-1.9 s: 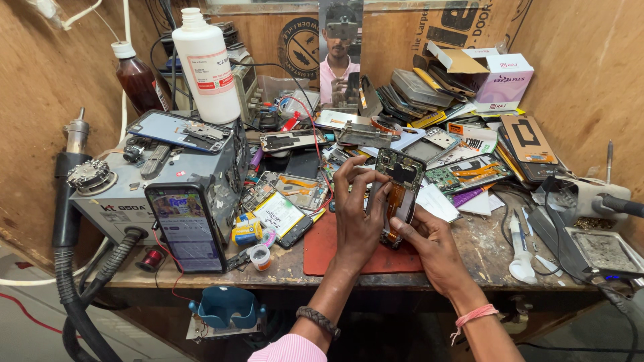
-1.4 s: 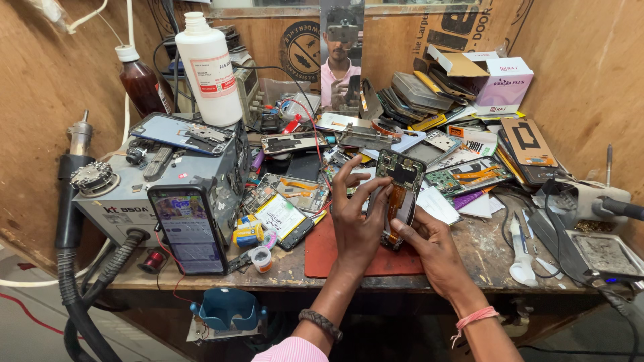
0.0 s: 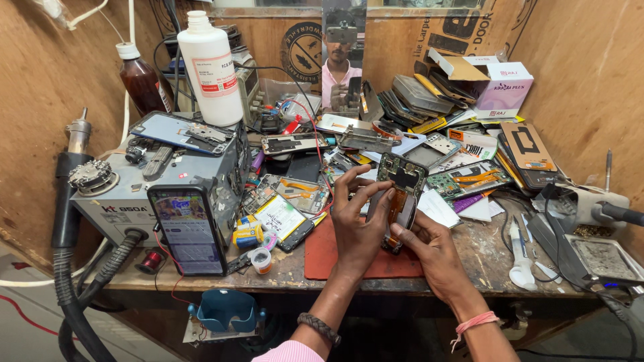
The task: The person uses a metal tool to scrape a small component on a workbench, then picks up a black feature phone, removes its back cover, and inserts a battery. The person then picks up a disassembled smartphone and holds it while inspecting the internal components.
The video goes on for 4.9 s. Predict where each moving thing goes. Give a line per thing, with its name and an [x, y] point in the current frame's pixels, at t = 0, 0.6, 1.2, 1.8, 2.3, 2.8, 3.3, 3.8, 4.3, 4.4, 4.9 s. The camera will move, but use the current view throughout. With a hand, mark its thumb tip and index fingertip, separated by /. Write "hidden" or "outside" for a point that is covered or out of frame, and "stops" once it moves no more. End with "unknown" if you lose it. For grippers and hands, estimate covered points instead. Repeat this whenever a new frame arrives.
left hand: [392, 194]/[389, 183] [386, 194]/[372, 178] [382, 200]/[365, 156] [391, 193]/[377, 154] [396, 188]/[381, 148] [396, 186]/[384, 146] [395, 189]/[387, 144] [397, 193]/[395, 182] [395, 214]/[386, 202] [396, 221]/[389, 200] [393, 222]/[395, 204]
right hand: [396, 230]/[389, 214] [397, 230]/[389, 216] [395, 233]/[389, 213] [396, 225]/[392, 213] [397, 223]/[395, 214] [402, 225]/[395, 211] stops

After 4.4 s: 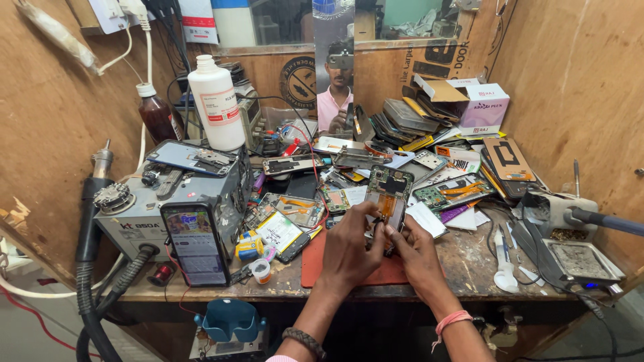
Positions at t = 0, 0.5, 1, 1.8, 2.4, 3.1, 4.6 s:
disassembled smartphone with orange ribbon cable: [384, 209] [385, 210] [393, 211] [379, 223] [375, 227] [374, 228] [372, 219]
left hand: [380, 227]/[372, 209] [377, 228]/[378, 211] [377, 221]/[374, 213] [367, 213]/[347, 186] [365, 212]/[347, 186] [355, 214]/[340, 190] [338, 207]/[336, 194]
right hand: [386, 229]/[381, 215] [387, 228]/[381, 216] [397, 223]/[388, 212] [394, 223]/[389, 210] [394, 223]/[388, 211] [397, 224]/[390, 214] [398, 230]/[410, 205]

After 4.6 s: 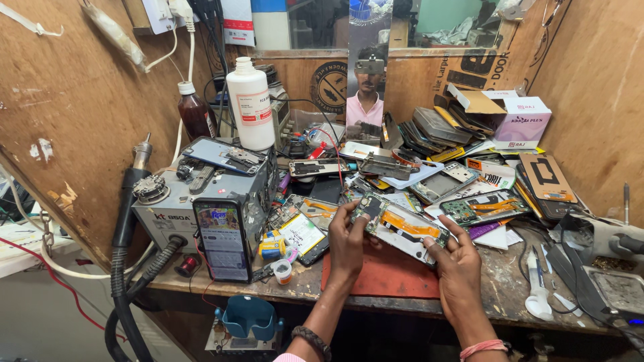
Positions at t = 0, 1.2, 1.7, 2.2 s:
left hand: [366, 213]/[364, 200] [383, 222]/[376, 212] [382, 227]/[377, 210] [381, 221]/[379, 214]

